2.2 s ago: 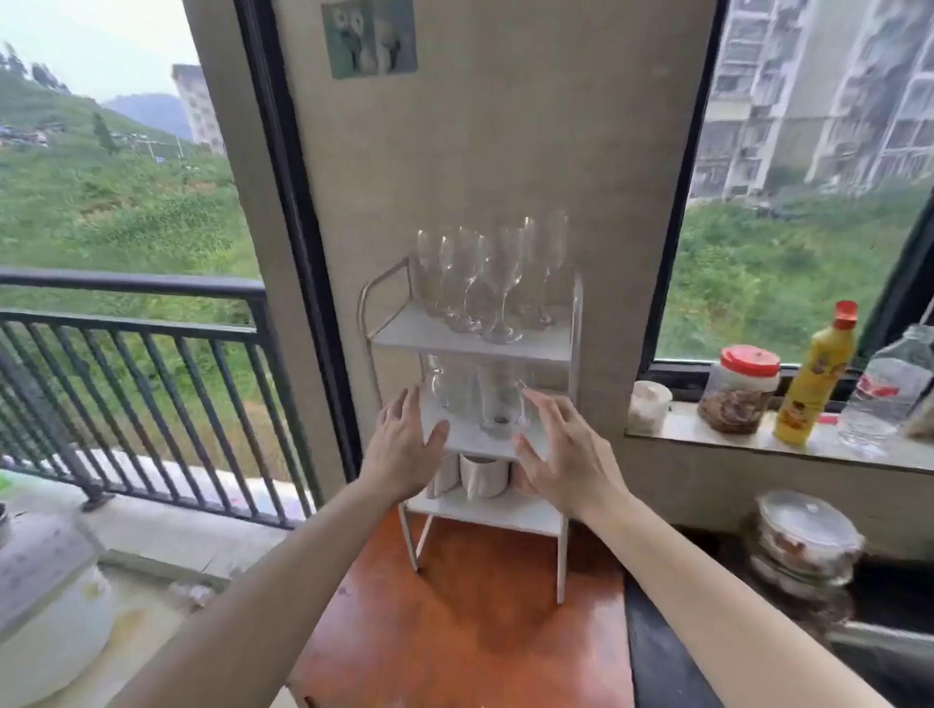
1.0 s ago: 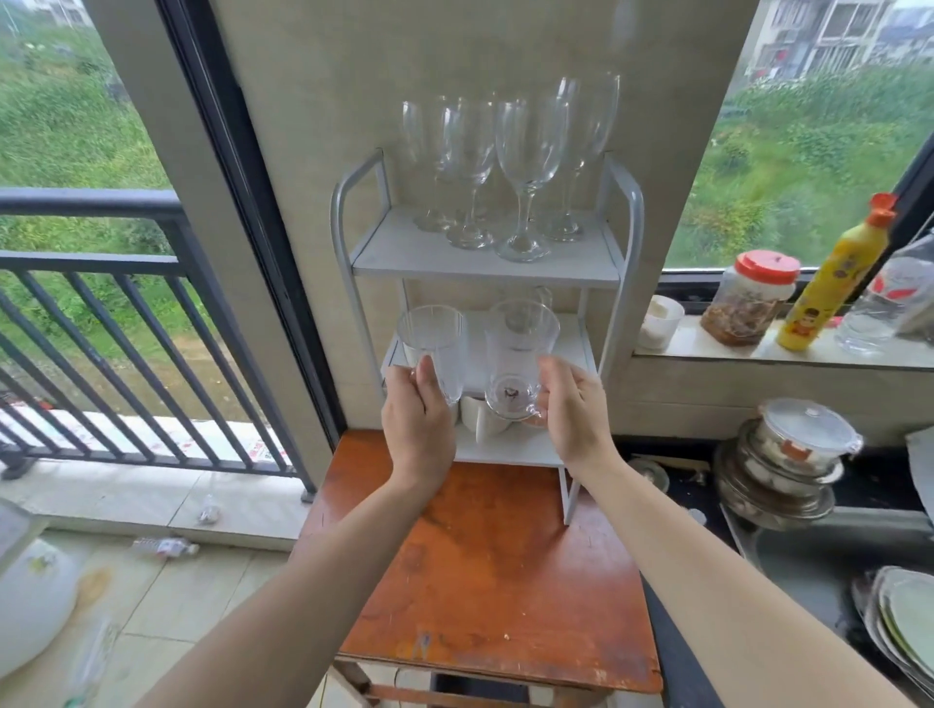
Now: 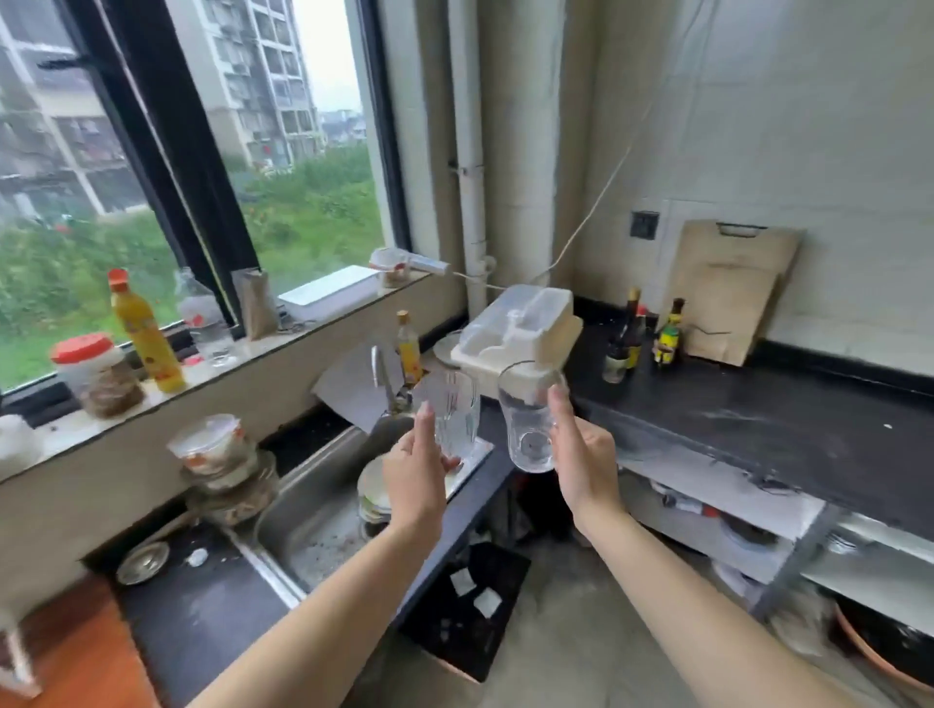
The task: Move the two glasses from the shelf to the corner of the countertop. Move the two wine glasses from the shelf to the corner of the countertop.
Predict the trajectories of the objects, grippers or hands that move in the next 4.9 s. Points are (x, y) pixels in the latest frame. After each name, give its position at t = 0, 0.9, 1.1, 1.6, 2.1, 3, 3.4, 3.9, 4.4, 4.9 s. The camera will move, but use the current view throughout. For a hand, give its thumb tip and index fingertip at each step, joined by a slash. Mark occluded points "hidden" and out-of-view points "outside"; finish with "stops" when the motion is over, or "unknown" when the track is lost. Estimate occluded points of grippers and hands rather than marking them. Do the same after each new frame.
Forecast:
ribbed glass mug: (448, 413) outside outside outside outside outside outside outside hidden hidden
smooth clear glass mug: (531, 416) outside outside outside outside outside outside outside hidden hidden
left hand: (431, 406)/(443, 444) outside outside outside outside outside outside outside (749, 330)/(698, 293) (390, 508)/(286, 484)
right hand: (552, 387)/(576, 453) outside outside outside outside outside outside outside (750, 303)/(740, 250) (428, 434)/(390, 357)

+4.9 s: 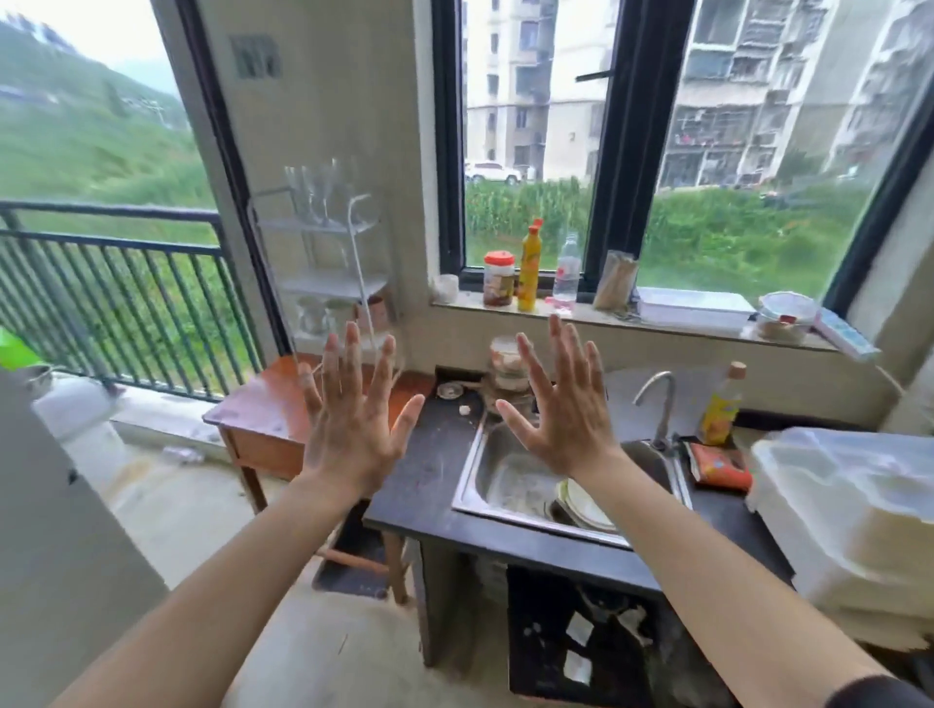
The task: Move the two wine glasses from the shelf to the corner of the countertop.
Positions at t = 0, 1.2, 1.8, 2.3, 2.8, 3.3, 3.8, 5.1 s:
small wine glass: hidden (312, 197) (312, 197) (299, 187) (427, 189) (794, 349) hidden hidden
large wine glass: hidden (325, 196) (325, 196) (344, 176) (494, 206) outside hidden hidden
left hand: (415, 399)/(382, 337) (297, 199)/(276, 167) (300, 186)/(284, 175) (284, 172)/(269, 155) (413, 169)/(406, 153) (818, 347)/(818, 295) unknown
right hand: (502, 403)/(525, 334) (313, 187)/(330, 151) (298, 181)/(321, 176) (315, 162)/(339, 151) (466, 190)/(508, 162) outside unknown

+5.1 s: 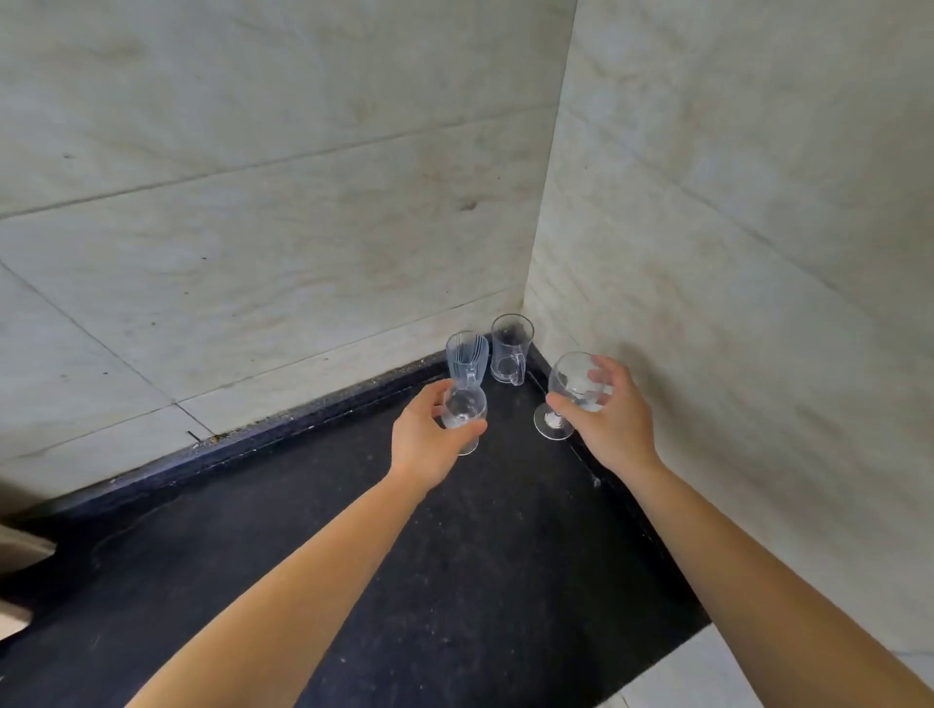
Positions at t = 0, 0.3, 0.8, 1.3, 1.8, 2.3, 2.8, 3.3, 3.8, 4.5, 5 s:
small wine glass: (464, 413) (482, 401) (495, 393) stops
large wine glass: (572, 391) (551, 386) (545, 379) stops
left hand: (484, 423)/(459, 383) (501, 405)/(478, 375) (516, 396)/(491, 369) (363, 330)/(329, 299) unknown
right hand: (547, 395)/(588, 357) (535, 395)/(552, 366) (532, 394)/(555, 358) (484, 296)/(496, 256) outside unknown

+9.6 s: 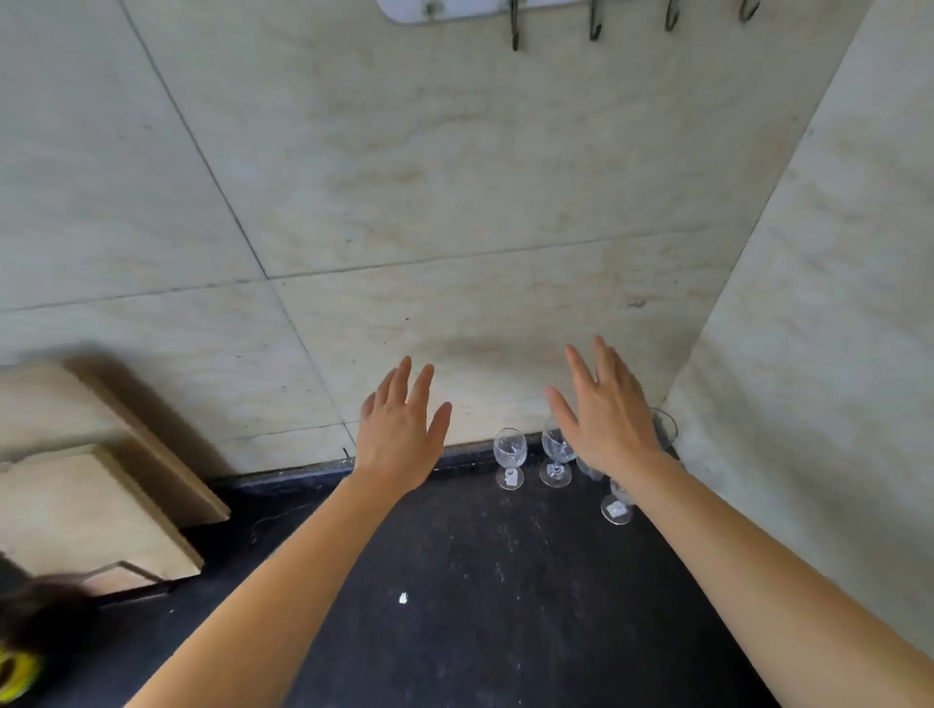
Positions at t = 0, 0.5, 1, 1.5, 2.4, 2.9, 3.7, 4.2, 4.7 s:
left hand: (446, 402)/(426, 362) outside unknown
right hand: (551, 383)/(576, 341) outside unknown

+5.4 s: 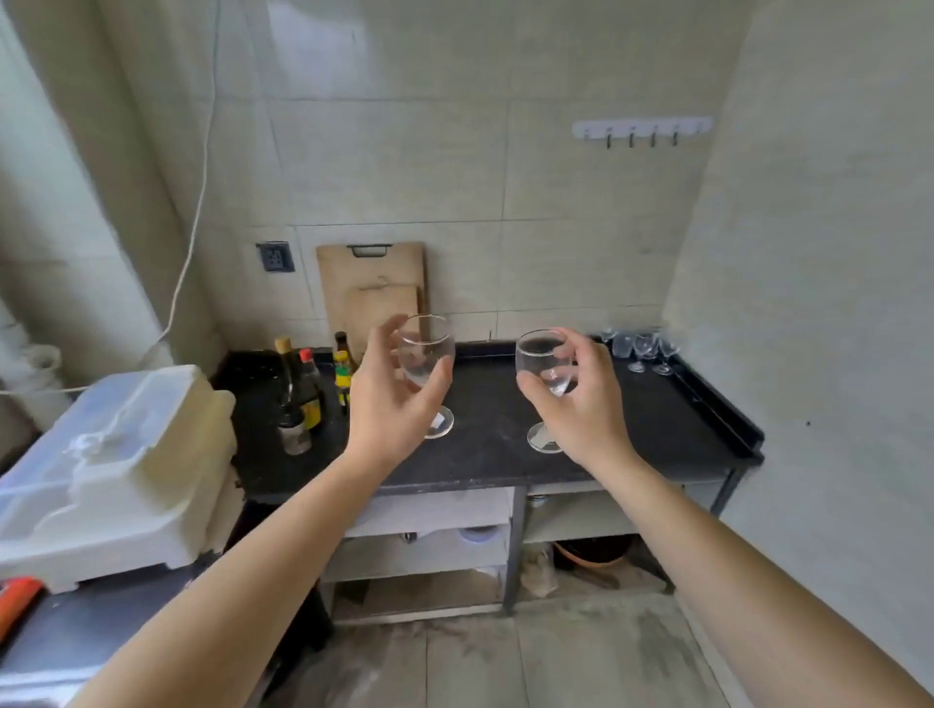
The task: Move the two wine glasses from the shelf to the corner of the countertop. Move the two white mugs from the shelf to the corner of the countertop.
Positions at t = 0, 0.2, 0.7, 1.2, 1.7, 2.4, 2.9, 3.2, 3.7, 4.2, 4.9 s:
short wine glass: (428, 368) (513, 312) (623, 310) (619, 318) (600, 331) (607, 320) (607, 320) hidden hidden hidden hidden
short wine glass: (546, 381) (603, 331) (693, 327) (659, 319) (622, 336) (621, 329) (621, 329) hidden hidden hidden hidden
left hand: (449, 358)/(408, 317) (529, 312)/(502, 279) (635, 315)/(619, 293) (626, 327)/(614, 313) (607, 340)/(597, 329) (600, 323)/(587, 312) (528, 257)/(503, 241) (458, 293)/(417, 264) unknown
right hand: (523, 378)/(546, 336) (582, 328)/(608, 293) (678, 323)/(701, 307) (649, 320)/(659, 309) (615, 339)/(625, 329) (619, 331)/(627, 319) (550, 256)/(547, 235) (467, 287)/(448, 252) outside unknown

